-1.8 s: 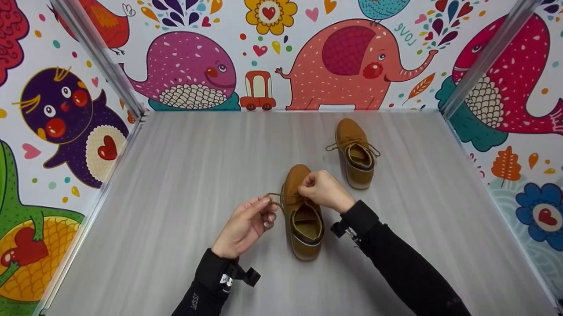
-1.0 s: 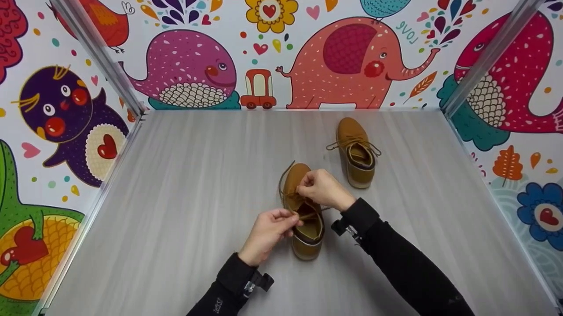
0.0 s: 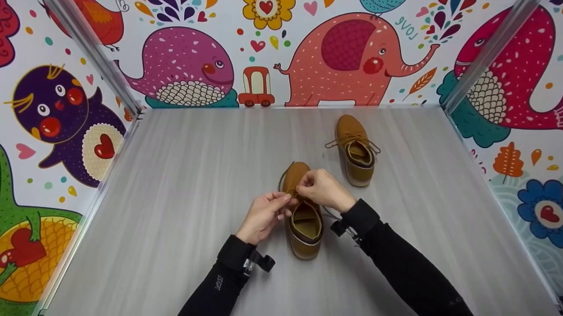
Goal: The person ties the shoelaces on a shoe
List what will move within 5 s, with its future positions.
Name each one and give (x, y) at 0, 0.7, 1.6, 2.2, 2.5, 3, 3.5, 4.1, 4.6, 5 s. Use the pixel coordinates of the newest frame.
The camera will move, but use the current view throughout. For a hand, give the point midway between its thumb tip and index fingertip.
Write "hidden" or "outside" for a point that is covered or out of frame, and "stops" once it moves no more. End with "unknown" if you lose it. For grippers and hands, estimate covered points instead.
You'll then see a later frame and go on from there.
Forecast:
left hand: (290, 201) (291, 203) (292, 197) (296, 197) (296, 198) (299, 201) (299, 204) (299, 205) (304, 207) (297, 189)
right hand: (299, 194) (301, 192) (298, 197) (305, 201) (309, 204) (320, 202) (303, 199) (309, 199) stops

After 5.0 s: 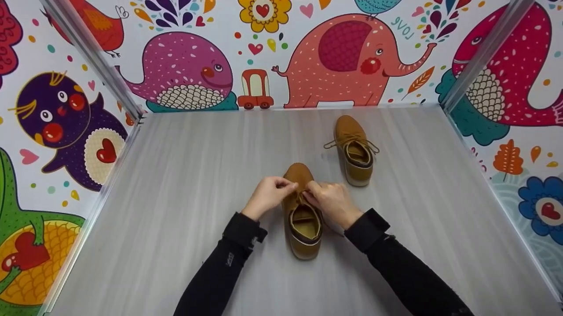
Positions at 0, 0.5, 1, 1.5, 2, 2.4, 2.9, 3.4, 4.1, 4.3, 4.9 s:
left hand: (296, 190) (299, 200) (297, 198) (288, 203) (286, 206) (287, 199) (275, 204) (274, 205) (269, 208) stops
right hand: (306, 197) (304, 198) (301, 212) (313, 201) (317, 204) (320, 197) (331, 204) (326, 202) (335, 209) stops

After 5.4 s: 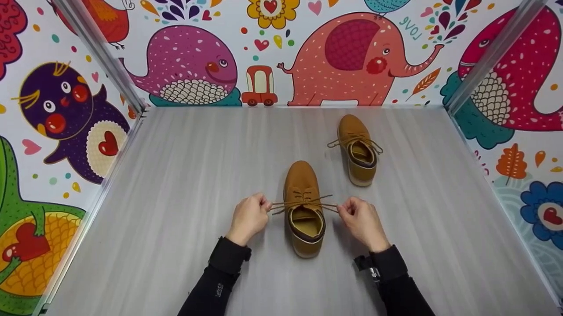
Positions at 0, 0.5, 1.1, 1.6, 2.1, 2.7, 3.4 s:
tan leather shoe: (304, 210) (304, 210) (304, 210) (304, 210) (304, 209) (305, 194) (302, 150)
brown shoelace: (304, 203) (304, 202) (303, 201) (304, 199) (304, 199) (305, 184) (303, 142)
left hand: (269, 210) (266, 209) (266, 208) (276, 219) (296, 232) (299, 216) (299, 168)
right hand: (341, 215) (344, 211) (343, 207) (341, 206) (322, 238) (316, 220) (309, 174)

